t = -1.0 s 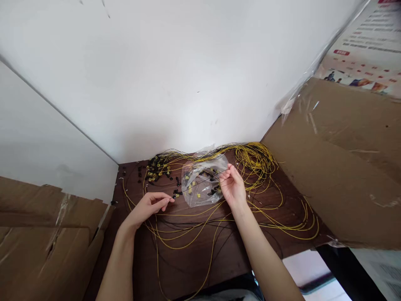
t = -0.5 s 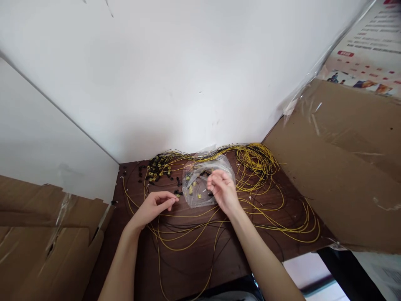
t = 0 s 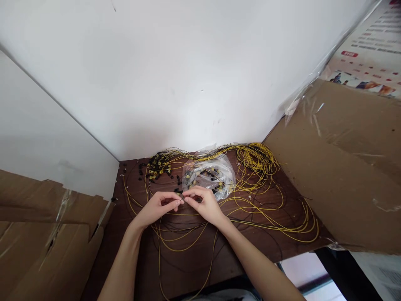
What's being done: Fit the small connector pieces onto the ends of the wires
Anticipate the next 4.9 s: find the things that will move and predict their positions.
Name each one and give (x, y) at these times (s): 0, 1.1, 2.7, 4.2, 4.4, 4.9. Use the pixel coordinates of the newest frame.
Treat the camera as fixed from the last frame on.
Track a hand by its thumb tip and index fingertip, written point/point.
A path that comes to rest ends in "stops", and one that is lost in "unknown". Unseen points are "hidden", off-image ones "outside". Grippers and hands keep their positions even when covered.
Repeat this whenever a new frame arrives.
thin black wire: (200, 226) (206, 208) (208, 227) (201, 226) stops
left hand: (181, 202)/(184, 205) (175, 204)/(178, 211) (180, 201)/(180, 205) (192, 193)/(194, 194) stops
right hand: (186, 198)/(182, 196) (255, 169)/(258, 170) unknown

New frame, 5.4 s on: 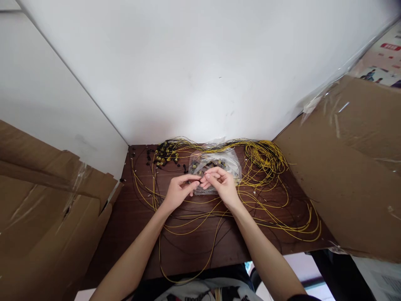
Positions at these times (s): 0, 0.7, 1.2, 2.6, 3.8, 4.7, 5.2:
small black connector piece: (202, 178) (194, 175) (195, 176) stops
right hand: (207, 175)/(206, 174) (200, 179)/(200, 180) (201, 181)/(198, 182) (204, 177)/(208, 176) (202, 179)/(201, 179) stops

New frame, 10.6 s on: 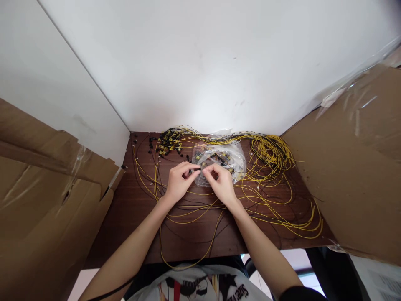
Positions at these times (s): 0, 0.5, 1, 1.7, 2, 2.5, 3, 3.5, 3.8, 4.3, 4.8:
small black connector piece: (198, 169) (202, 170) (204, 171) (205, 170) (206, 170) (207, 171) (207, 169) (205, 170) (205, 171) (205, 170) (201, 171)
left hand: (199, 172)/(201, 169) (199, 170)/(198, 170) (196, 167)/(197, 170) (193, 163)/(195, 163) (193, 164)/(194, 165) (192, 164)/(192, 167) (193, 164)/(194, 161) (195, 167)/(196, 166) (195, 165)/(195, 164) (186, 159)/(188, 161) (195, 166)/(198, 170)

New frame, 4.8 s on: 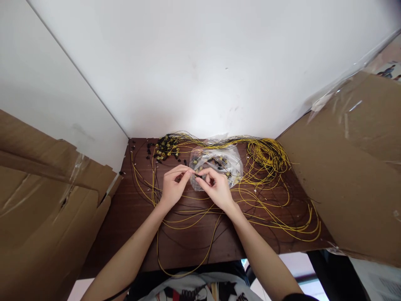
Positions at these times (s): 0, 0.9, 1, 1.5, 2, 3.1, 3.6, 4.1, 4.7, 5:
thin black wire: (199, 208) (200, 208) (200, 208) (200, 209) (200, 209) (208, 200) (215, 205) (238, 205) (247, 198) (249, 197)
small black connector piece: (198, 176) (200, 176) (202, 176) (200, 176) (185, 166) (162, 156) (192, 171) (191, 171) (199, 179) (196, 177)
left hand: (192, 171)/(195, 175) (193, 172)/(198, 175) (187, 168)/(193, 173) (196, 174)/(198, 172) (182, 164)/(184, 164) (160, 156)/(161, 156) (190, 169)/(192, 170) (191, 171)/(196, 171) (201, 182)/(203, 179) (199, 179)/(203, 177)
right hand: (199, 179)/(199, 176) (200, 179)/(200, 176) (201, 177)/(202, 175) (199, 179)/(199, 176) (210, 181)/(206, 180) (273, 162)/(278, 158) (219, 167)/(218, 164) (205, 174)/(202, 172) (202, 175)/(204, 176) (206, 172)/(208, 174)

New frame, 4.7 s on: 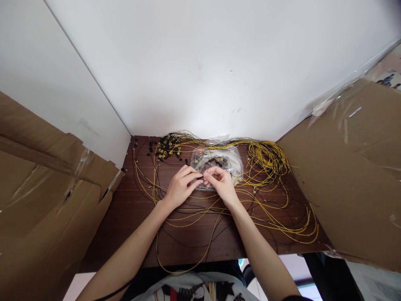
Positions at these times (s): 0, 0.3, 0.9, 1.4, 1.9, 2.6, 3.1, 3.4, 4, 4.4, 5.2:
small black connector piece: (200, 178) (198, 176) (197, 175) (197, 175) (198, 175) (198, 176) (198, 176) (198, 176) (199, 176) (198, 175) (197, 170)
left hand: (202, 181)/(204, 178) (200, 178)/(204, 176) (200, 177)/(204, 175) (200, 178)/(203, 176) (199, 178)/(203, 176) (200, 178)/(203, 176) (200, 178)/(203, 176) (201, 179)/(204, 177) (201, 179)/(204, 176) (200, 178)/(203, 175) (198, 172)/(201, 174)
right hand: (204, 174)/(205, 175) (207, 171)/(209, 173) (208, 170)/(208, 172) (207, 172)/(208, 171) (206, 173)/(206, 173) (208, 171)/(210, 169) (209, 170)/(210, 168) (207, 172)/(207, 171) (208, 171)/(209, 169) (209, 170)/(211, 169) (207, 172)/(204, 169)

